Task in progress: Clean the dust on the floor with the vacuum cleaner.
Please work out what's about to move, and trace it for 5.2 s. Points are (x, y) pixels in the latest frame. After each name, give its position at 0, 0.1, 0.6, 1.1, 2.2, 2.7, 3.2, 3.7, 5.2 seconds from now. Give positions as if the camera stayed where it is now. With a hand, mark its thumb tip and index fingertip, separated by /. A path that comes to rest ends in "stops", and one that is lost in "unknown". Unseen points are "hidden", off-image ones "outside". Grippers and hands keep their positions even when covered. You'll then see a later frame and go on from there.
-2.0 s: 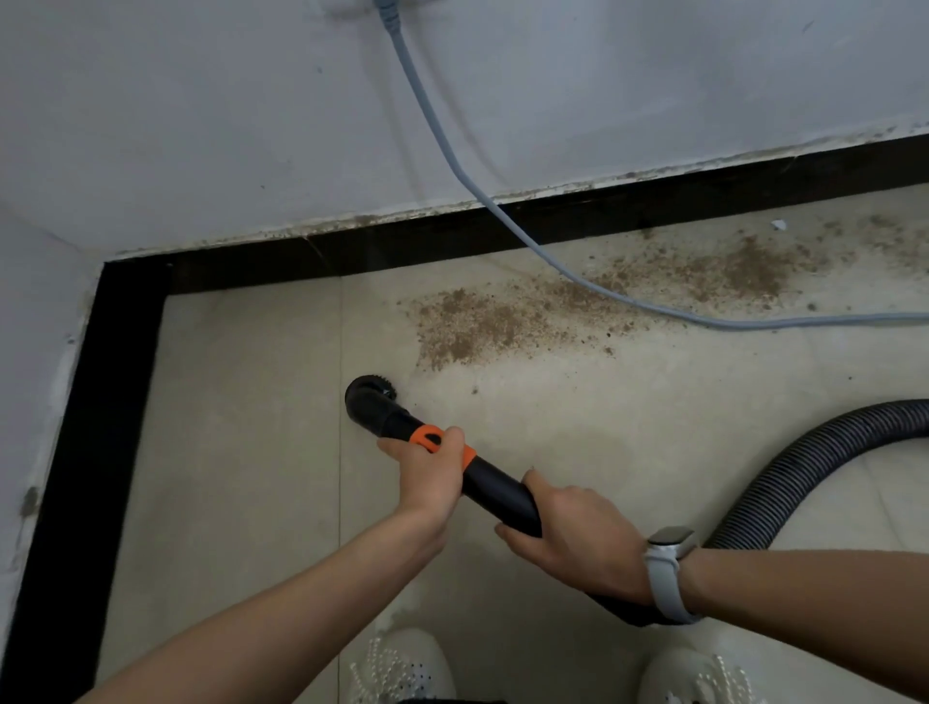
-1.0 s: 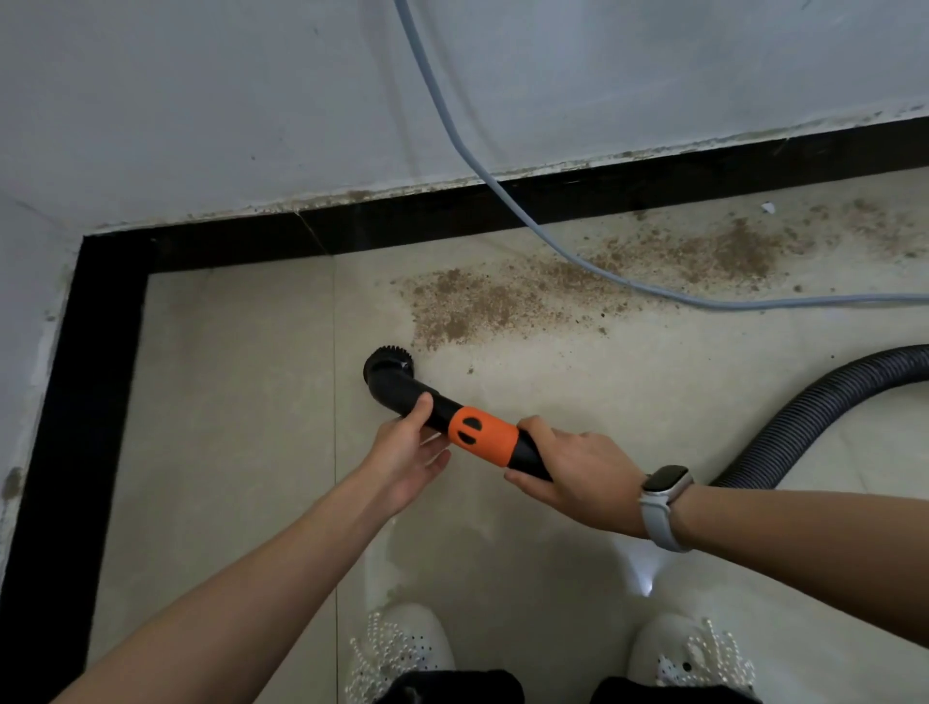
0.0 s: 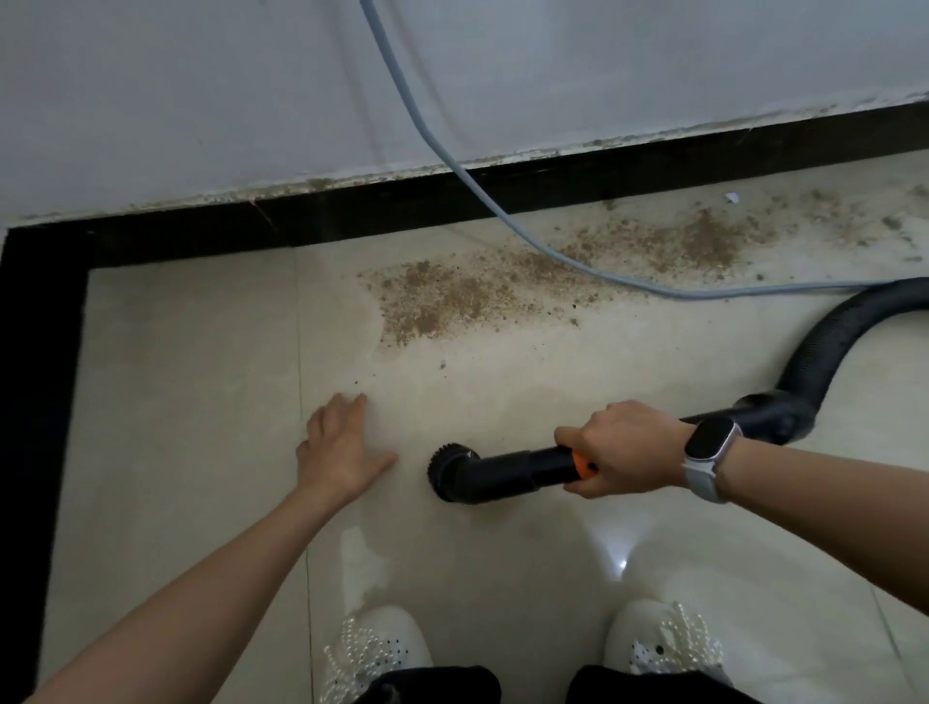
black vacuum hose wand with orange collar and brush nozzle: (586, 462) (620, 437) (662, 404) (625, 395) (440, 403) (449, 372) (445, 408) (482, 411) (550, 382)
left hand: (394, 447)/(357, 391) (419, 461)/(374, 392) (462, 471)/(438, 392) (455, 468)/(436, 391) (342, 453)/(309, 410) (340, 406)/(329, 399) (367, 365)/(378, 376) (435, 368)/(438, 389) (517, 325)/(511, 349)
right hand: (559, 472)/(558, 440) (594, 450)/(598, 421) (637, 415)/(652, 397) (597, 417)/(616, 401) (419, 425)/(442, 408) (426, 388)/(450, 374) (476, 448)/(495, 418) (519, 456)/(546, 436) (596, 451)/(639, 446)

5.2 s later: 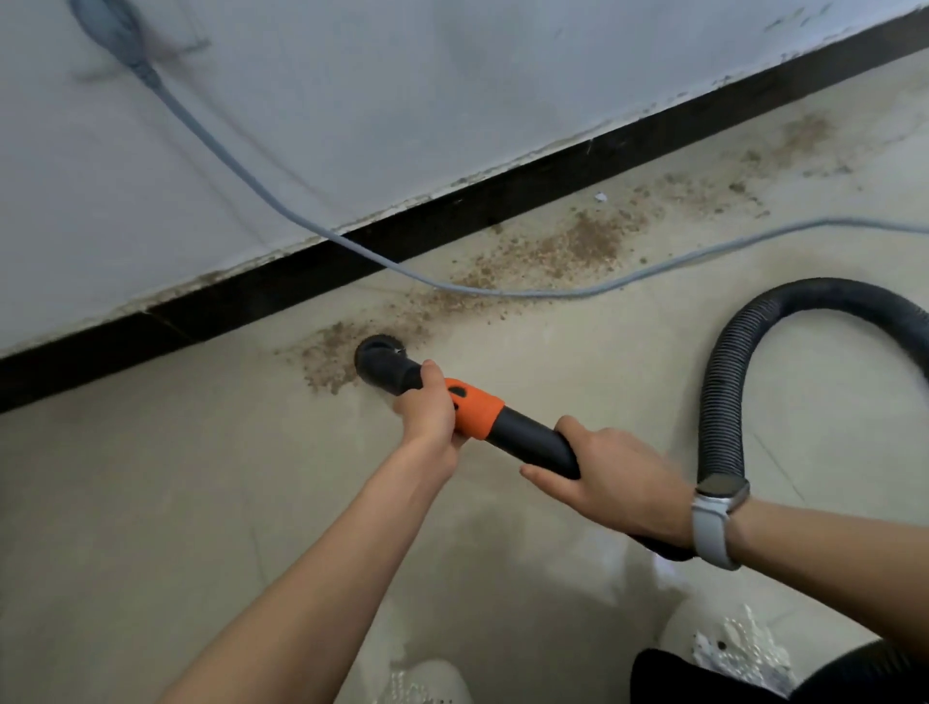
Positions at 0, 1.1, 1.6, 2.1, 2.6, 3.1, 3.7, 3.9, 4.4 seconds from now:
black vacuum hose wand with orange collar and brush nozzle: (473, 409) (436, 408) (494, 391) (534, 385) (383, 427) (345, 400) (414, 388) (447, 379) (496, 353)
left hand: (433, 363)/(437, 385) (409, 374)/(409, 388) (464, 355)/(456, 374) (504, 344)/(495, 362) (380, 400)/(385, 416) (346, 376)/(347, 390) (413, 365)/(405, 380) (444, 355)/(435, 374) (499, 326)/(492, 343)
right hand: (523, 464)/(562, 448) (471, 458)/(511, 449) (530, 443)/(569, 441) (565, 441)/(604, 441) (426, 484)/(465, 462) (378, 451)/(416, 441) (446, 444)/(486, 440) (476, 435)/(514, 434) (516, 414)/(559, 419)

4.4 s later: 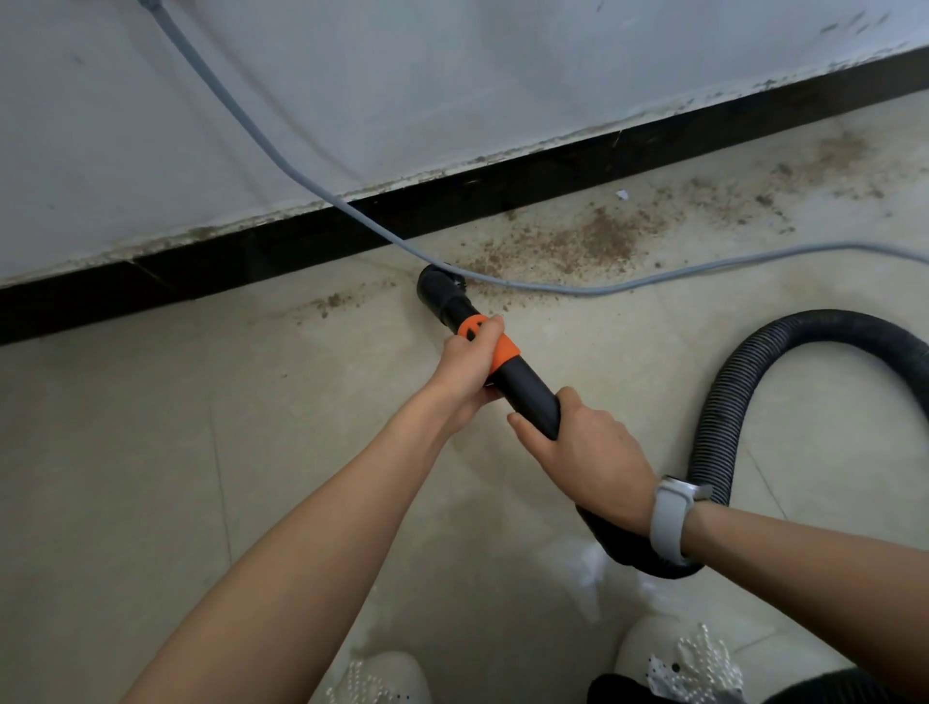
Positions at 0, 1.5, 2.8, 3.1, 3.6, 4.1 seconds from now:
black vacuum hose wand with orange collar and brush nozzle: (495, 344) (368, 348) (415, 326) (454, 313) (346, 329) (436, 309)
left hand: (501, 316)/(491, 334) (373, 323)/(373, 340) (420, 301)/(421, 315) (460, 288)/(456, 304) (346, 307)/(353, 318) (433, 283)/(429, 301)
right hand: (509, 410)/(553, 419) (384, 407)/(428, 412) (435, 385)/(475, 386) (467, 378)/(506, 383) (388, 375)/(421, 357) (464, 364)/(500, 359)

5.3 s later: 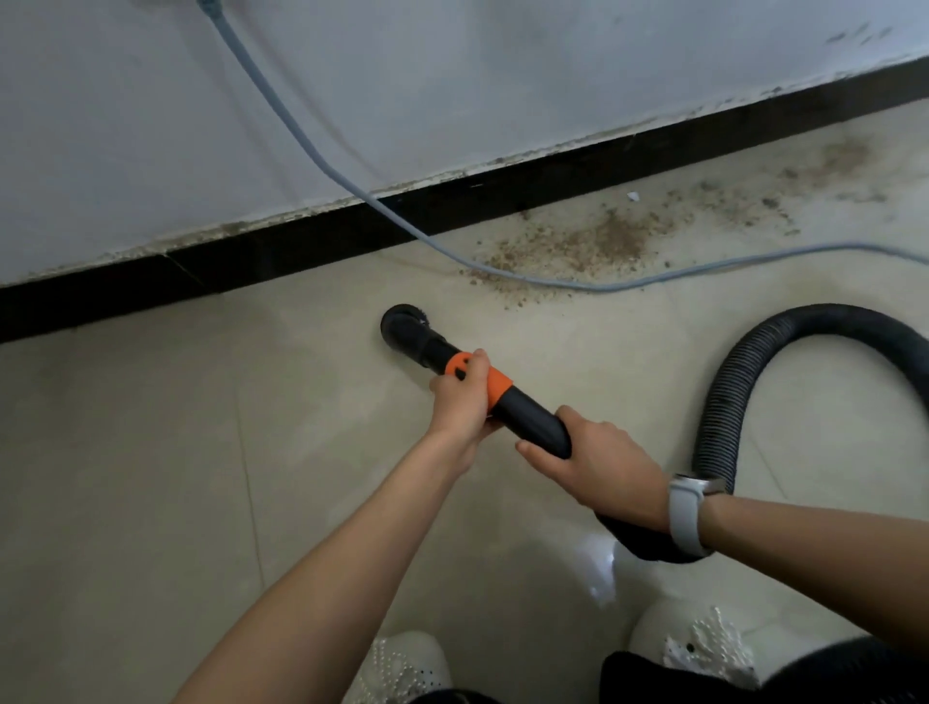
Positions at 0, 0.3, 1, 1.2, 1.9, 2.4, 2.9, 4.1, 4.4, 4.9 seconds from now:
black vacuum hose wand with orange collar and brush nozzle: (486, 380) (592, 388) (613, 400) (599, 400) (721, 369) (693, 325) (614, 286) (614, 355) (641, 360) (686, 403)
gray power cord: (479, 267) (479, 267) (479, 267) (479, 267) (479, 267) (479, 267) (456, 267) (453, 426) (503, 432) (533, 442)
left hand: (483, 352)/(475, 372) (584, 358)/(567, 380) (616, 373)/(610, 386) (601, 373)/(590, 386) (516, 448)/(486, 381) (464, 332)/(454, 303) (401, 214)/(394, 217) (364, 369)/(328, 344) (511, 431)/(509, 401) (507, 460)/(524, 453)
right hand: (520, 441)/(556, 439) (615, 446)/(654, 456) (640, 441)/(667, 416) (628, 433)/(642, 399) (713, 386)/(739, 378) (682, 339)/(703, 338) (606, 300)/(627, 300) (606, 371)/(634, 364) (631, 376)/(662, 370) (682, 422)/(708, 412)

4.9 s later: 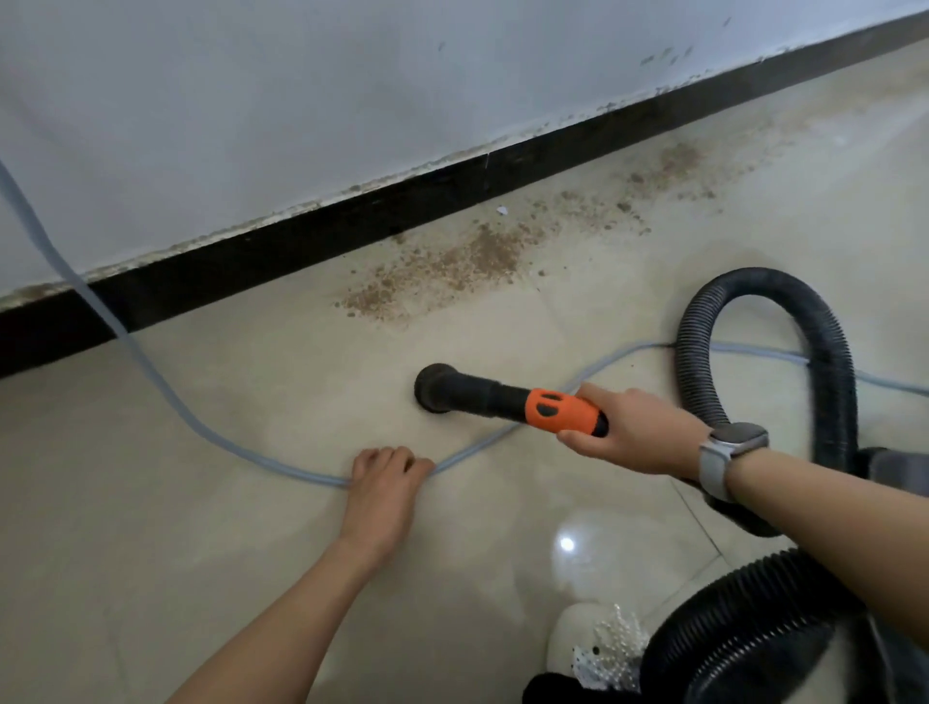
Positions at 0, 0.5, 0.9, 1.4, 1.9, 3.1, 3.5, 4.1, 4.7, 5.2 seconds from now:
black vacuum hose wand with orange collar and brush nozzle: (562, 412) (659, 395) (743, 435) (699, 438) (698, 395) (727, 483) (640, 470) (465, 413) (456, 361) (346, 380)
gray power cord: (436, 469) (431, 474) (463, 479) (484, 487) (451, 501) (477, 402) (460, 409) (399, 466) (395, 480) (395, 480)
left hand: (408, 496)/(426, 483) (403, 516)/(420, 491) (426, 540)/(452, 494) (443, 547)/(468, 504) (442, 508)/(433, 481) (478, 408)/(481, 401) (448, 444)/(463, 409) (367, 466)/(367, 445) (346, 460)/(323, 412) (300, 372)/(325, 371)
right hand: (559, 432)/(583, 417) (645, 412)/(667, 418) (723, 452)/(752, 461) (685, 457)/(720, 466) (677, 403)/(705, 424) (707, 490)/(736, 515) (629, 483)/(660, 481) (458, 429)/(491, 414) (441, 381)/(477, 378) (335, 410)/(378, 391)

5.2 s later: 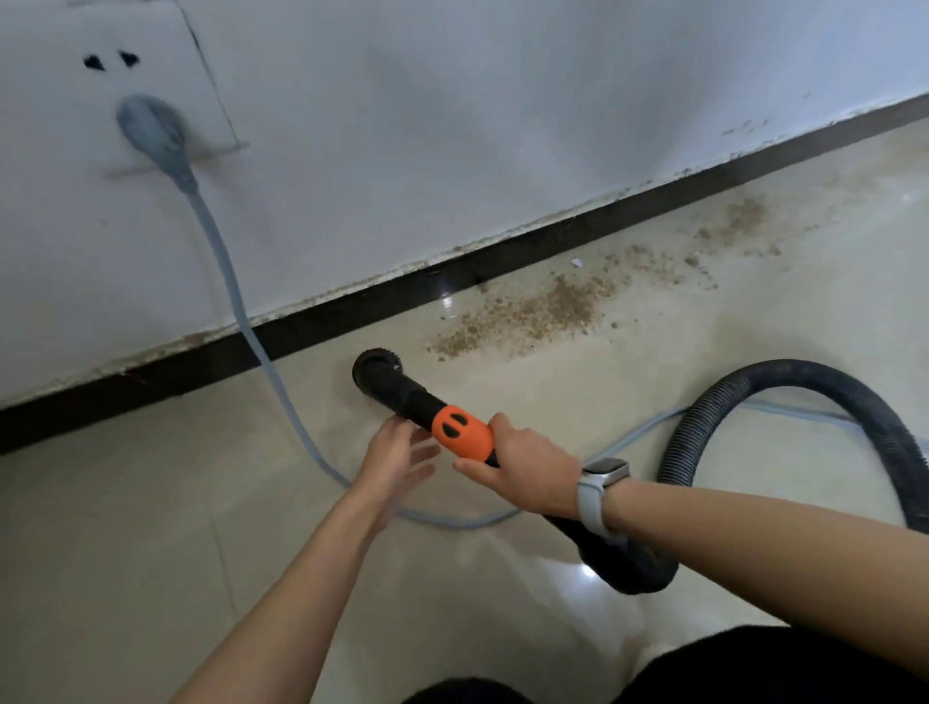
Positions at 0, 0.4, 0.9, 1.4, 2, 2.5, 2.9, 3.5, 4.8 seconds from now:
black vacuum hose wand with orange collar and brush nozzle: (463, 434) (505, 386) (552, 394) (513, 396) (495, 396) (541, 459) (552, 501) (548, 426) (524, 374)
left hand: (412, 419)/(429, 417) (465, 347)/(451, 348) (522, 373)/(493, 382) (495, 381)/(461, 382) (478, 379)/(460, 378) (496, 440)/(454, 462) (505, 493)/(484, 523) (525, 407)/(492, 422) (510, 354)/(493, 363)
right hand: (455, 461)/(490, 446) (528, 450)/(546, 433) (609, 443)/(625, 433) (556, 448)/(571, 444) (531, 451)/(544, 450) (607, 487)/(609, 476) (621, 511)/(628, 496) (599, 468)/(613, 460) (561, 417)/(580, 413)

